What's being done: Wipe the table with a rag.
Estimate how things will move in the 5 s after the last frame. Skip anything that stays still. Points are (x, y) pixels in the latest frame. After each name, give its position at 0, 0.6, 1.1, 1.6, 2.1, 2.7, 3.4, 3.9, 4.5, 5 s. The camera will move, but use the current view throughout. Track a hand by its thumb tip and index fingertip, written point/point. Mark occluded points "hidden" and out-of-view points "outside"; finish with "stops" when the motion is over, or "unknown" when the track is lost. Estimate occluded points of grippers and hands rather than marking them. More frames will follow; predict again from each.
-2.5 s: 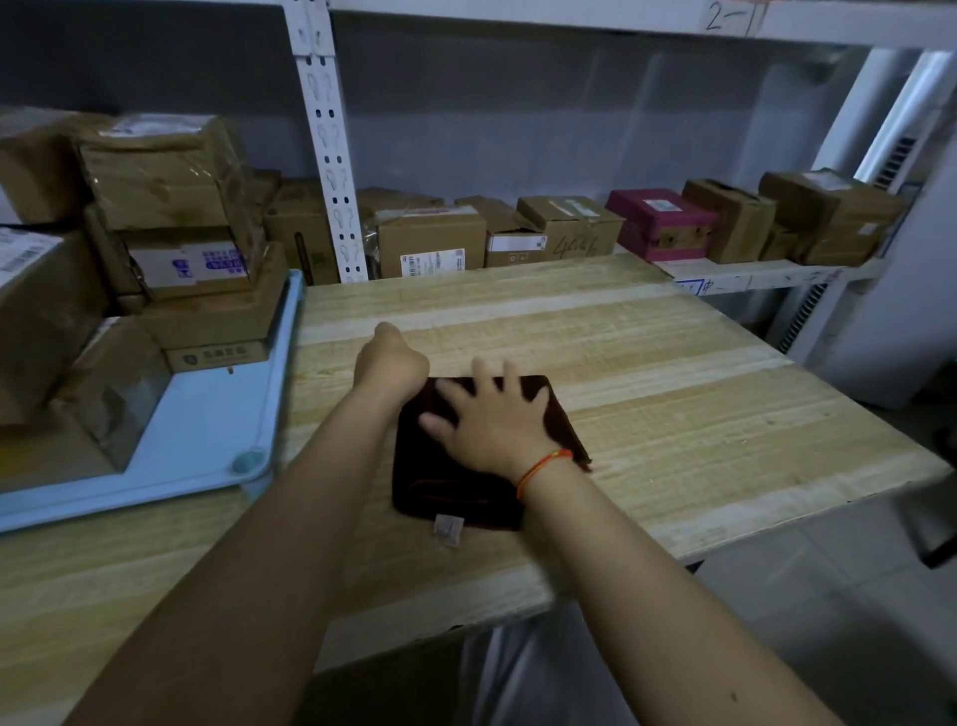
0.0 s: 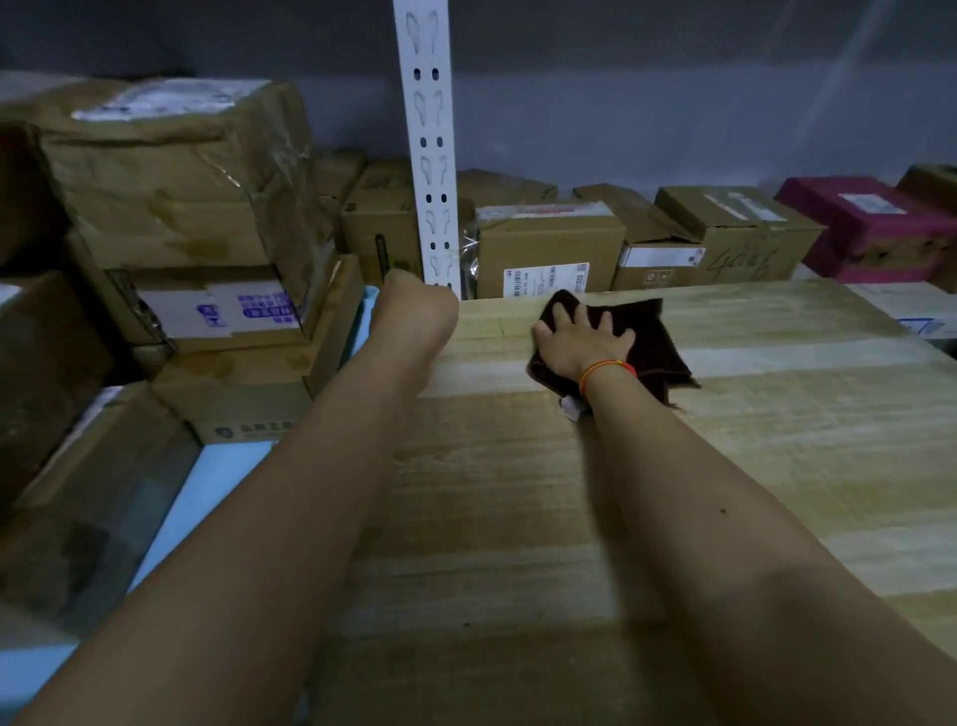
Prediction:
dark brown rag: (613, 352) (468, 352) (448, 422) (472, 545) outside outside (749, 724) outside outside (842, 714)
left hand: (435, 297)/(430, 287) (400, 294)/(399, 279) (386, 300)/(403, 278) (424, 371)/(444, 332) (400, 568)/(446, 571) (432, 653)/(459, 621) (645, 624)/(640, 638) (650, 593)/(642, 595) (576, 600)/(633, 543) (633, 615)/(553, 532)
right hand: (541, 322)/(559, 302) (395, 354)/(389, 334) (357, 452)/(345, 424) (362, 596)/(331, 554) outside outside (888, 682)/(742, 589) (724, 639)/(634, 606) (801, 648)/(676, 603) outside/(867, 617)

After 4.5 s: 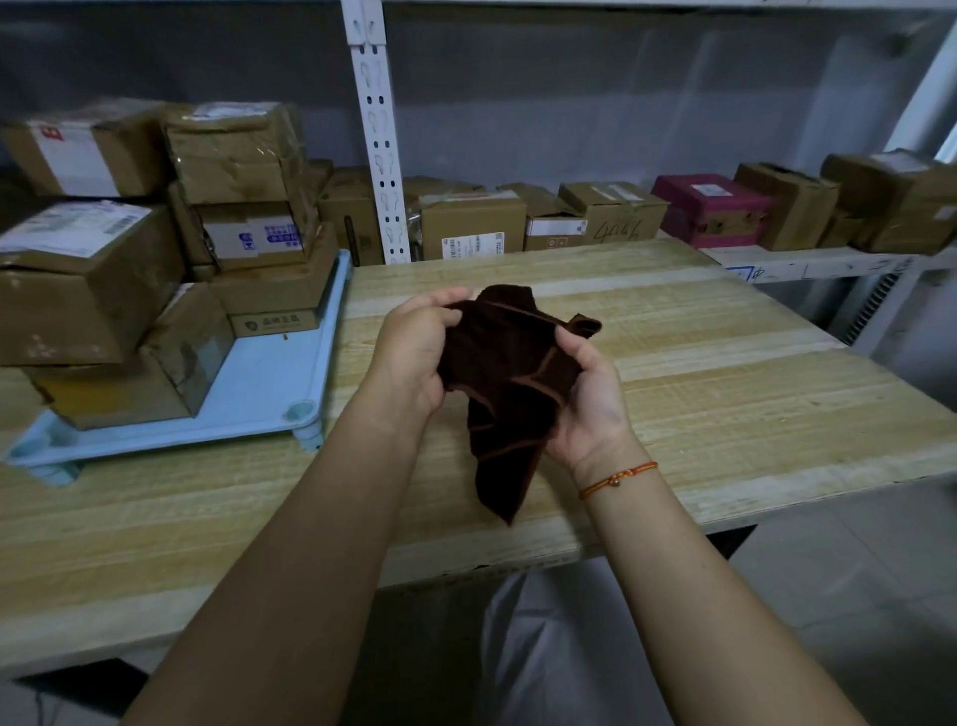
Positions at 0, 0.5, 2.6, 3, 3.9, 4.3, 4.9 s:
dark brown rag: (510, 383) (586, 378) hidden (481, 281) (588, 340) (504, 353) (500, 321)
left hand: (454, 322)/(476, 290) (487, 341)/(453, 325) (426, 241)/(437, 243) (435, 246)/(443, 246) (485, 295)/(492, 294) (482, 295)/(458, 289) (495, 264)/(499, 271)
right hand: (552, 331)/(505, 331) (638, 307)/(591, 329) unknown

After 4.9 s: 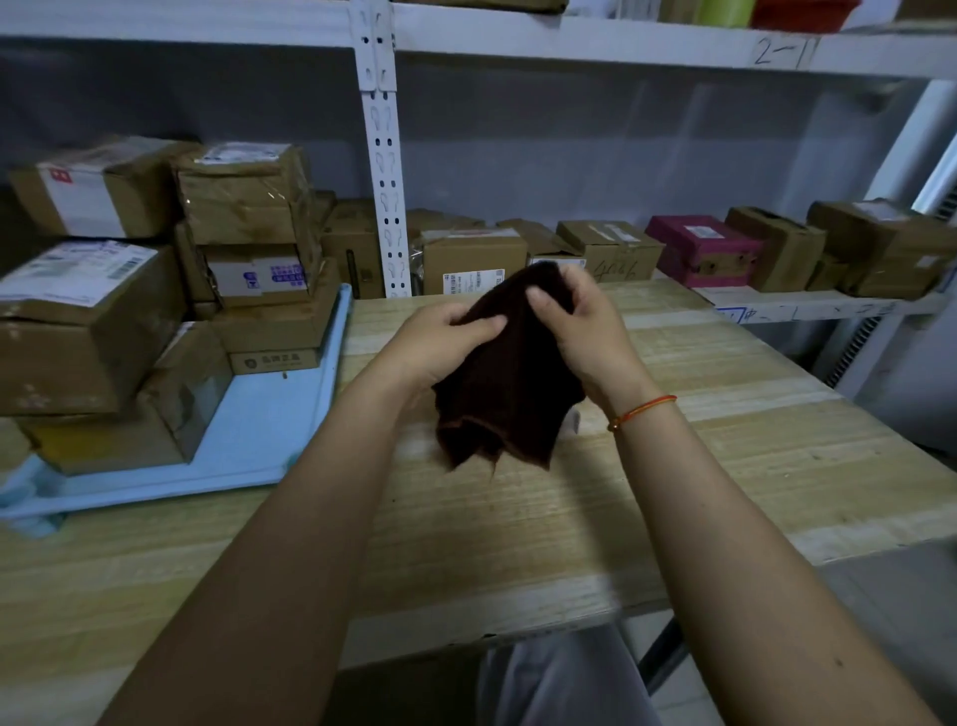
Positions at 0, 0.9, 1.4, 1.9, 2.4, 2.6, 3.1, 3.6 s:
dark brown rag: (508, 374) (523, 331) (501, 333) (463, 352) (315, 332) (261, 357) (275, 392) (285, 407)
left hand: (505, 320)/(508, 325) (516, 348)/(477, 335) (430, 269)/(426, 255) (415, 244)/(416, 238) (246, 217)/(247, 212) (196, 243)/(209, 236) (247, 402)/(244, 393) (277, 428)/(269, 411)
right hand: (526, 291)/(525, 289) (529, 234)/(536, 249) (549, 234)/(545, 257) (501, 299)/(494, 302) (364, 286)/(341, 298) (301, 304)/(279, 317) (281, 344)/(258, 349) (275, 366)/(284, 375)

